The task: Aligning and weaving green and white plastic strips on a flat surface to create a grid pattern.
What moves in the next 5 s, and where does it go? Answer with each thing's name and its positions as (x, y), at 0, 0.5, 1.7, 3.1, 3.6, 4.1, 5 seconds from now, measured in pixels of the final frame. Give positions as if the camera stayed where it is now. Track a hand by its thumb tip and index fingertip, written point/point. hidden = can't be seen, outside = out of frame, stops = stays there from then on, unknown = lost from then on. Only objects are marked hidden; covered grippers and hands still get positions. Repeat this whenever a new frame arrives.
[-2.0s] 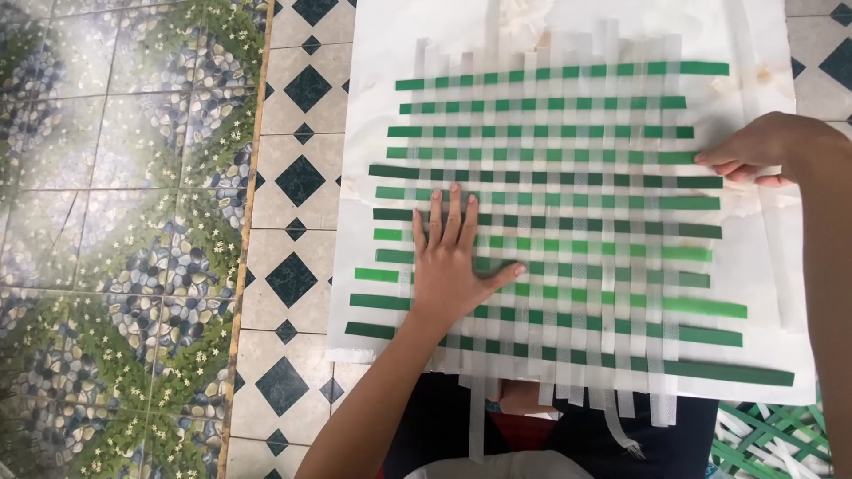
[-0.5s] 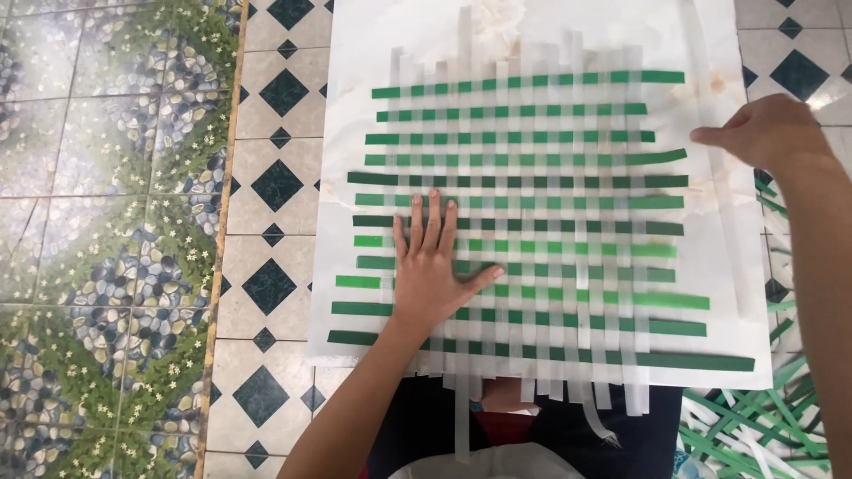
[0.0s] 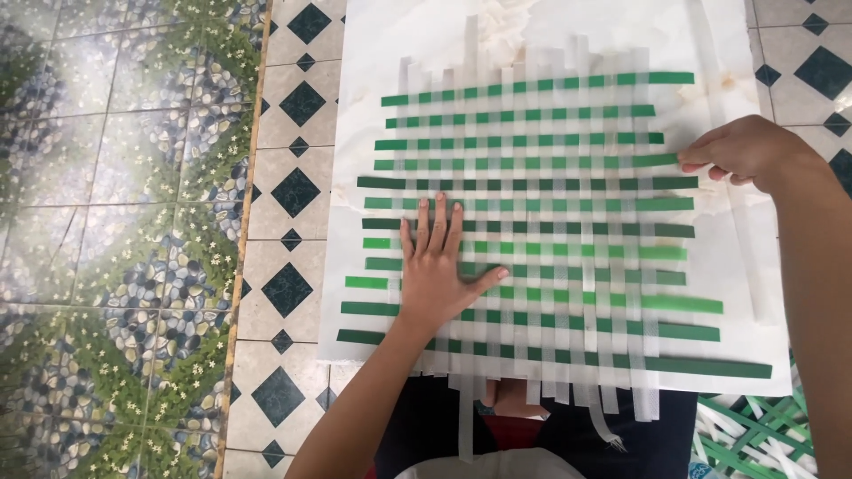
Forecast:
translucent white plastic strip: (727, 160) (727, 160) (727, 160) outside outside (694, 224) outside
left hand: (507, 273)/(458, 203) (505, 272)/(456, 202) (509, 271)/(459, 202) (505, 265)/(454, 195) (506, 262)/(456, 193) (506, 264)/(457, 194) (437, 361)/(508, 317)
right hand: (680, 156)/(684, 170) (695, 150)/(689, 159) (669, 166)/(725, 172) (816, 219)/(812, 219) (738, 309)/(706, 288) (672, 244)/(654, 235) (667, 438)/(644, 461)

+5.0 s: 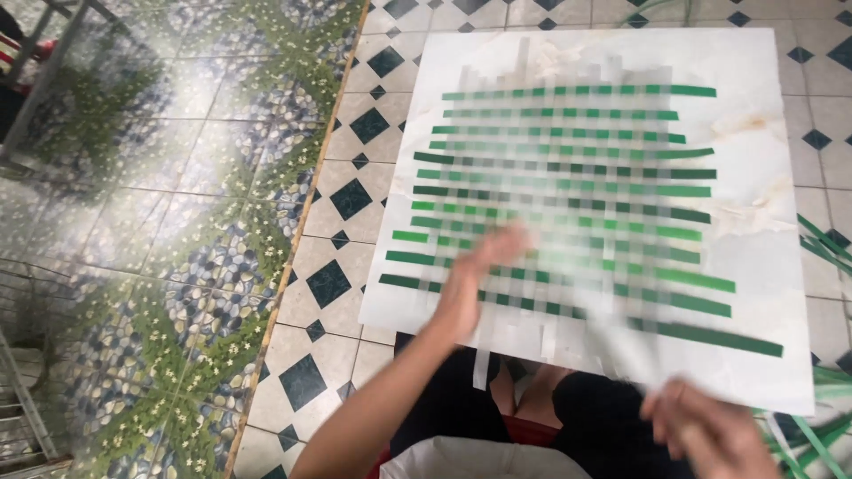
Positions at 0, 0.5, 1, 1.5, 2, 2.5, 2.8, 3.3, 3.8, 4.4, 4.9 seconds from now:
translucent white plastic strip: (615, 339) (572, 368) (578, 313) (515, 468) (564, 362) (582, 286) outside (592, 405) (615, 339) (603, 350) (598, 376)
left hand: (472, 256)/(534, 247) (365, 270)/(384, 257) (416, 285)/(434, 291) (472, 323)/(497, 330) (429, 313)/(434, 302) (463, 332)/(486, 324) (469, 344)/(496, 358) (420, 340)/(420, 318) (415, 346)/(420, 318) (382, 377)/(394, 349) (374, 374)/(384, 361)
right hand: (672, 393)/(649, 418) (674, 423)/(680, 447) unknown

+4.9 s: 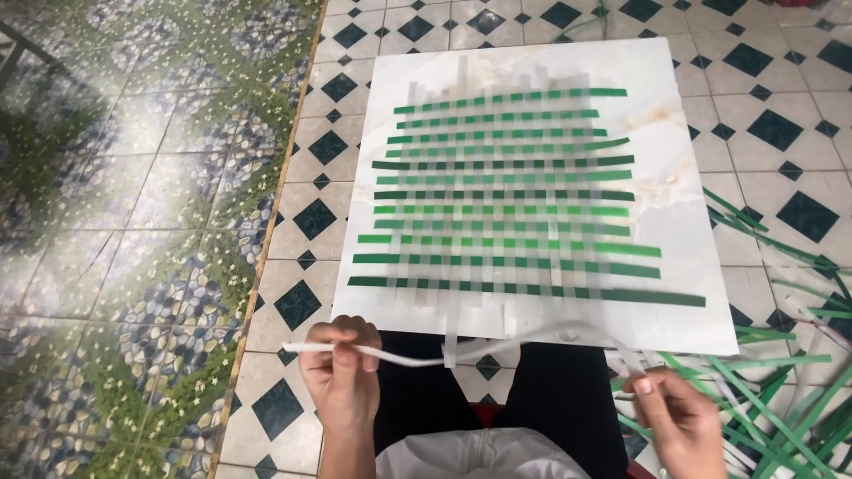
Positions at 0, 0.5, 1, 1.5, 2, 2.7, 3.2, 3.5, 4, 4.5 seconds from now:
translucent white plastic strip: (546, 330) (536, 295) (554, 308) (579, 345) (600, 377) (646, 375) (655, 393) (689, 390) (733, 386) (768, 403)
left hand: (347, 349)/(355, 338) (365, 322)/(373, 307) (399, 307)/(419, 292) (403, 317)/(419, 327) (446, 329)/(463, 332) (489, 344)/(499, 346) (546, 334)/(539, 330) (527, 252)/(531, 243) (593, 286)/(604, 233) (591, 279)/(600, 231)
right hand: (640, 386)/(624, 396) (626, 369)/(603, 362) (648, 380)/(637, 351) (690, 376)/(719, 371) (727, 374)/(702, 346) (779, 384)/(753, 362) unknown

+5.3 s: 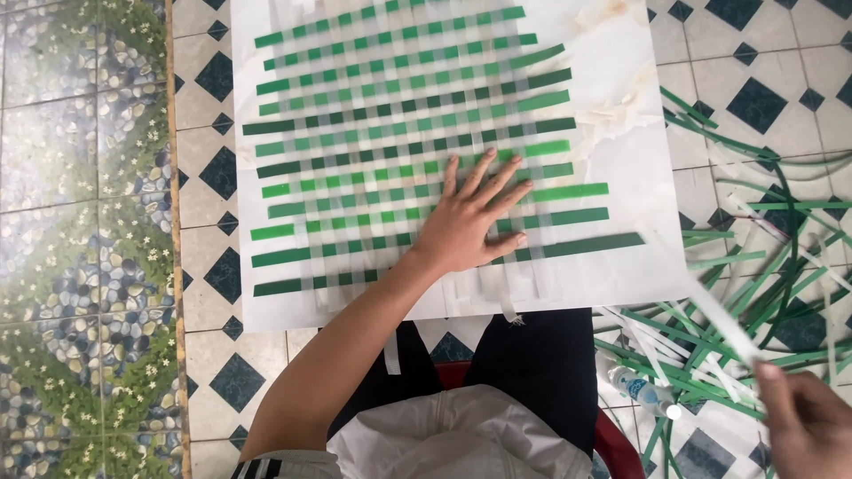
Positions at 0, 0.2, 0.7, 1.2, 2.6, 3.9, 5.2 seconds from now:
translucent white plastic strip: (762, 366) (716, 355) (710, 356) (665, 339) (616, 320) (644, 335) (629, 325)
left hand: (529, 240)/(533, 182) (527, 241)/(532, 183) (527, 242)/(532, 183) (527, 240)/(532, 183) (560, 238)/(563, 191) (565, 242)/(558, 195) (567, 246)/(560, 189)
right hand: (761, 367)/(757, 402) (714, 358)/(728, 404) (710, 359)/(740, 410) (657, 340)/(676, 389) (604, 320)/(599, 335) (652, 338)/(638, 355) (634, 323)/(609, 341)

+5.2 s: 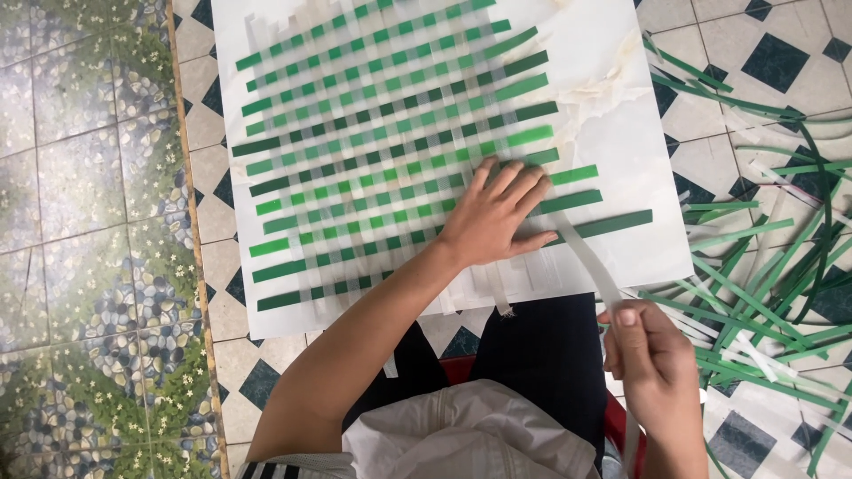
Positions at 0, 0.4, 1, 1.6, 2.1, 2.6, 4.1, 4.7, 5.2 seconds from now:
translucent white plastic strip: (622, 313) (601, 314) (576, 318) (575, 302) (572, 296) (579, 298) (577, 309) stops
left hand: (558, 235)/(546, 178) (553, 236)/(552, 175) (549, 229)/(549, 169) (537, 214)/(533, 149) (532, 208)/(548, 161) (532, 216)/(563, 176) (535, 222)/(541, 151) (538, 223)/(543, 150) (541, 216)/(542, 147)
right hand: (626, 311)/(603, 330) (603, 320)/(584, 314) (570, 302)/(576, 334) (570, 260)/(565, 267) (568, 267)/(562, 255) (575, 185)/(562, 155) (564, 201)/(593, 150) (559, 208)/(559, 165) (608, 257)/(615, 228)

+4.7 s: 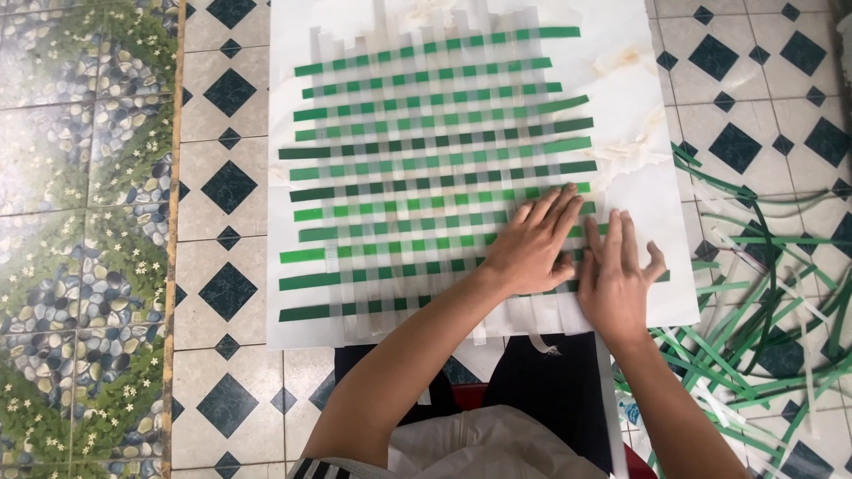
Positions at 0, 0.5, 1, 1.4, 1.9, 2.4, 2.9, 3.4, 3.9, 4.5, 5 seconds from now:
translucent white plastic strip: (603, 349) (602, 345) (593, 350) (598, 334) (590, 325) (598, 327) (588, 307) (593, 311) (601, 313) (599, 309) (592, 311)
left hand: (566, 262)/(581, 197) (568, 256)/(581, 194) (565, 255)/(578, 194) (562, 243)/(576, 177) (568, 235)/(583, 183) (553, 228)/(578, 185) (551, 190)/(583, 135) (554, 179)/(589, 125) (556, 182)/(581, 138) (559, 182)/(581, 135) (552, 179)/(572, 134)
right hand: (589, 251)/(596, 212) (636, 301)/(643, 276) (604, 382)/(589, 391) (619, 385)/(599, 393) (606, 366)/(585, 372) (597, 235)/(597, 212) (563, 219)/(569, 189) (563, 222)/(575, 193) (543, 234)/(584, 182) (583, 227)/(601, 193) (601, 374)/(586, 381)

